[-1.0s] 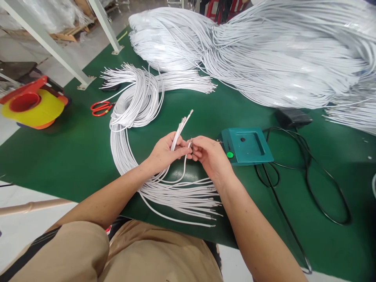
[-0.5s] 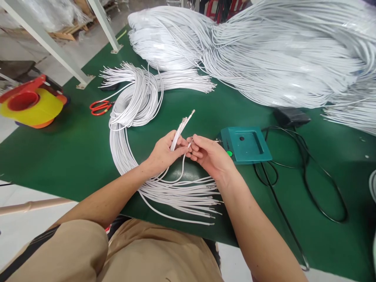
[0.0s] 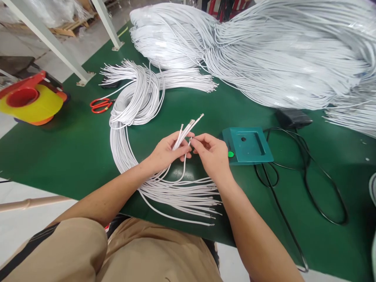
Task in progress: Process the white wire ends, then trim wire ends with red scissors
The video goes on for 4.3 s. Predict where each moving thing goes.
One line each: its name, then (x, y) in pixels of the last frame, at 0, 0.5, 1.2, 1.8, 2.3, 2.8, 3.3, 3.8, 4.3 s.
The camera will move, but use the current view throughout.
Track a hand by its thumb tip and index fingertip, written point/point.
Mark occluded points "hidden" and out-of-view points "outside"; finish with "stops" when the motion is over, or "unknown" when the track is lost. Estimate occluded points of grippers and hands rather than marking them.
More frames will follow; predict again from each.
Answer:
left hand: (191, 148)/(193, 136) (191, 148)/(190, 137) (191, 150)/(191, 140) (187, 146)/(187, 140) (190, 154)/(189, 146) (191, 148)/(182, 143) (190, 151)/(181, 146) (189, 147)/(178, 143) (189, 148)/(184, 141)
right hand: (193, 140)/(191, 144) (209, 143)/(206, 142) (213, 137)/(213, 134) (176, 164)/(179, 163) (205, 134)/(202, 139) (191, 138)/(189, 140) (194, 133)/(193, 147) (195, 135)/(191, 145) (192, 142)/(190, 144)

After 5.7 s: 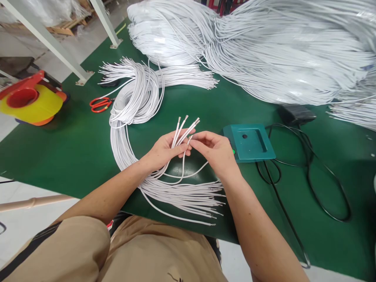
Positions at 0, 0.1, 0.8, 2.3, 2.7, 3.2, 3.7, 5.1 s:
left hand: (189, 146)/(194, 132) (189, 146)/(195, 134) (191, 144)/(190, 135) (188, 143)/(187, 136) (193, 147)/(184, 143) (190, 144)/(179, 142) (190, 144)/(179, 143) (191, 144)/(190, 135)
right hand: (190, 140)/(191, 141) (190, 141)/(191, 141) (213, 141)/(208, 141) (190, 147)/(191, 151) (192, 136)/(192, 138) (193, 138)/(192, 140) (196, 133)/(196, 146) (214, 139)/(207, 139)

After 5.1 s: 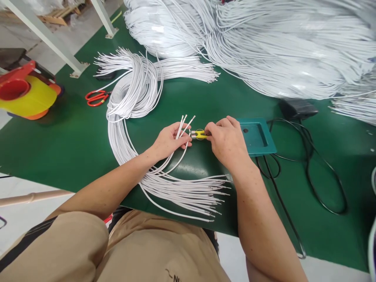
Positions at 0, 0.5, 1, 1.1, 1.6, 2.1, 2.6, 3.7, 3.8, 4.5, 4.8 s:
left hand: (191, 138)/(190, 129) (191, 141)/(190, 131) (185, 133)/(185, 131) (183, 129)/(187, 130) (193, 139)/(192, 134) (193, 140)/(184, 136) (192, 142)/(183, 139) (191, 142)/(192, 127) (192, 143)/(191, 128) (192, 143)/(190, 131) (187, 137)/(186, 124)
right hand: (214, 133)/(208, 133) (224, 126)/(228, 115) (174, 159)/(179, 162) (177, 160)/(182, 166) (198, 126)/(199, 130) (195, 129)/(197, 135) (199, 124)/(197, 138) (212, 134)/(209, 134) (215, 135)/(209, 136) (224, 126)/(227, 116) (210, 129)/(211, 123)

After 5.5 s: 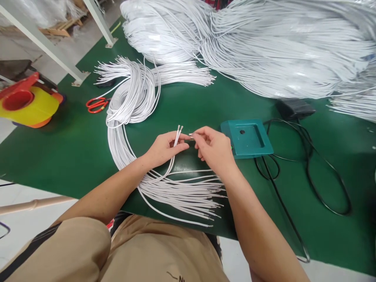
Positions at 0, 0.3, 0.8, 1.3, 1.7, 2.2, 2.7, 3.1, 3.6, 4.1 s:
left hand: (189, 146)/(189, 139) (191, 148)/(188, 152) (189, 144)/(179, 139) (191, 149)/(179, 143) (188, 143)/(187, 128) (187, 144)/(191, 131) (187, 142)/(187, 131) (189, 145)/(188, 132) (187, 144)/(186, 133) (184, 141)/(185, 136)
right hand: (191, 138)/(190, 142) (187, 135)/(189, 139) (189, 134)/(186, 136) (190, 129)/(191, 143) (192, 128)/(187, 137) (188, 135)/(187, 138) (205, 136)/(204, 135) (211, 133)/(206, 135) (221, 127)/(224, 116) (176, 163)/(179, 169)

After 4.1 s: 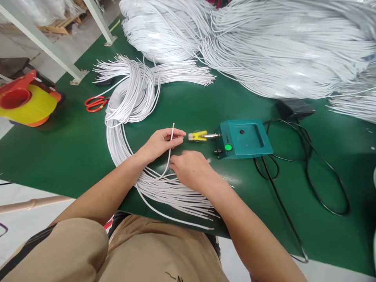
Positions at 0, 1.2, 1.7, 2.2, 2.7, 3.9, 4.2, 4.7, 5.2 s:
coiled bundle of white wires: (117, 139) (116, 140) (116, 139) (116, 139) (116, 140) (105, 143) (110, 143) (122, 132) (132, 146)
left hand: (184, 141)/(185, 136) (191, 148)/(179, 141) (188, 143)/(187, 128) (188, 141)/(187, 131) (189, 143)/(188, 132) (182, 147)/(188, 134) (119, 106)/(120, 96) (143, 119)/(141, 110) (147, 151)/(144, 128)
right hand: (176, 163)/(179, 169) (188, 130)/(190, 142) (189, 132)/(187, 139) (201, 134)/(200, 131) (209, 136)/(204, 135) (143, 189)/(155, 177) (144, 188)/(147, 166) (163, 195)/(157, 186) (141, 163)/(142, 165)

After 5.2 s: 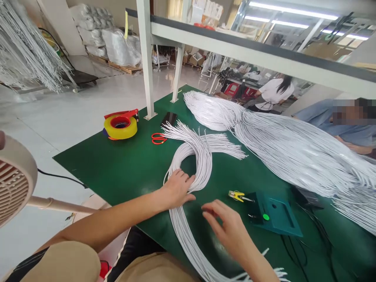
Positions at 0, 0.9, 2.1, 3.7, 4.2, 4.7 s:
coiled bundle of white wires: (182, 188) (181, 182) (183, 178) hidden hidden hidden
left hand: (195, 198)/(195, 177) (168, 125)/(169, 125) (177, 122)/(170, 115) unknown
right hand: (206, 213)/(202, 214) (188, 185)/(184, 184) (189, 189)/(184, 184) unknown

